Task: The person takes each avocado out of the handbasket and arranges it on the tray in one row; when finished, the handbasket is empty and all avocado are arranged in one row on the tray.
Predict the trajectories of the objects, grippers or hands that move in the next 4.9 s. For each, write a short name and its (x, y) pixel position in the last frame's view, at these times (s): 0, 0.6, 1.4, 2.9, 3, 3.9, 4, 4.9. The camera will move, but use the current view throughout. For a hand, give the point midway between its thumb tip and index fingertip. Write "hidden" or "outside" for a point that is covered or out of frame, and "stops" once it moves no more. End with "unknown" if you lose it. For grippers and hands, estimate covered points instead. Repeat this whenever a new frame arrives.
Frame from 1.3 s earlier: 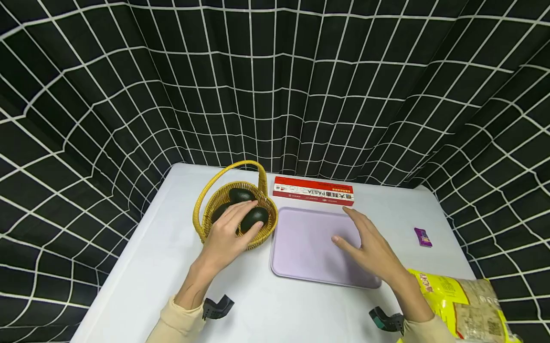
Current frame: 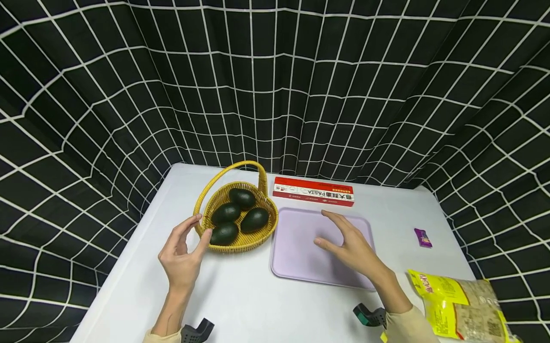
right hand: (324, 225) (315, 224) (289, 220) (261, 211) (260, 211) (256, 217) (256, 218) (253, 221)

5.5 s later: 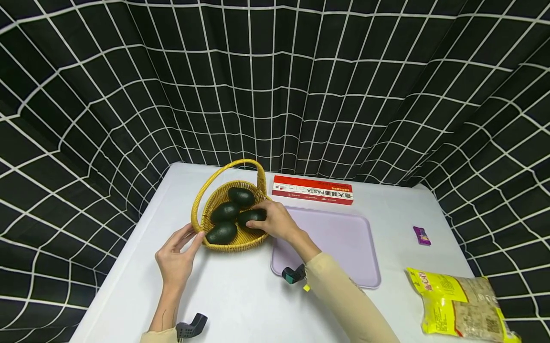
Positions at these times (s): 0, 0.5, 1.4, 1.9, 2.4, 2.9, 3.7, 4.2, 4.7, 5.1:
dark green avocado: (252, 218) (257, 212) (281, 214) (290, 219) (288, 233) (288, 233) stops
right hand: (254, 217) (262, 211) (289, 211) (299, 216) (296, 230) (297, 228) (264, 209) (243, 213) (231, 215) (225, 216)

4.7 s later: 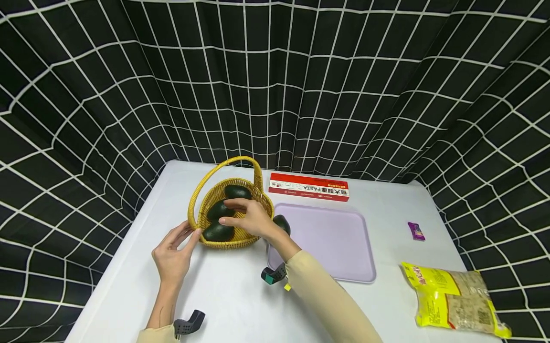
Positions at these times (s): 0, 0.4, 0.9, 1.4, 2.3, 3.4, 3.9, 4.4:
dark green avocado: (218, 232) (218, 232) (218, 232) (217, 232) (218, 231) (234, 214) (256, 210) (284, 207)
right hand: (227, 212) (222, 213) (219, 220) (219, 226) (219, 229) (240, 210) (262, 205) (290, 202)

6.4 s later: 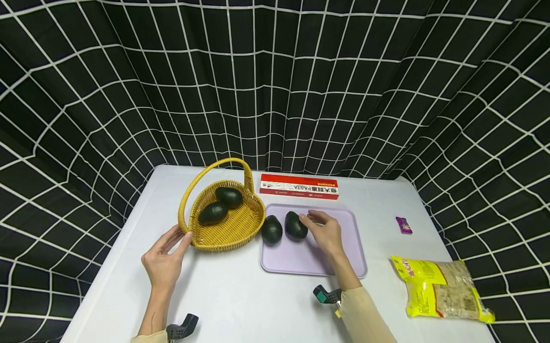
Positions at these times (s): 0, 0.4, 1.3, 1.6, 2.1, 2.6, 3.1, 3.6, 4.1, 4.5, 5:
right hand: (310, 214) (285, 198) (238, 189) (235, 187) (233, 185) (232, 186) (232, 190) (233, 193) (233, 192) (236, 193) (240, 194)

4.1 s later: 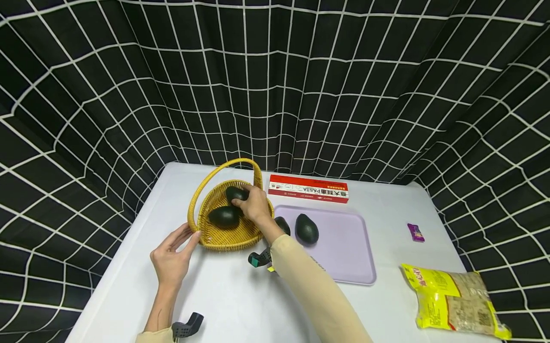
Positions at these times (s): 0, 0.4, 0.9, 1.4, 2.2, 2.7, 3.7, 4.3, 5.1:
dark green avocado: (238, 196) (240, 198) (245, 198) (250, 200) (282, 203) (304, 204) (333, 231) (333, 231) (328, 232)
right hand: (242, 192) (245, 193) (249, 194) (255, 198) (289, 200) (312, 201) (344, 227) (344, 227) (308, 198)

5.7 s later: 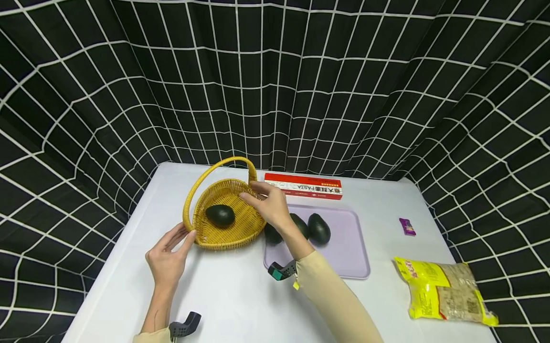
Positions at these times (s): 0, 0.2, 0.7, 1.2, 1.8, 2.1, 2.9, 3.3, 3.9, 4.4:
dark green avocado: (220, 215) (220, 215) (220, 215) (220, 216) (221, 216) (223, 213) (233, 207) (243, 202) (267, 199) (298, 194)
right hand: (251, 189) (242, 191) (232, 204) (228, 206) (226, 208) (229, 207) (239, 201) (250, 198) (274, 193) (308, 190)

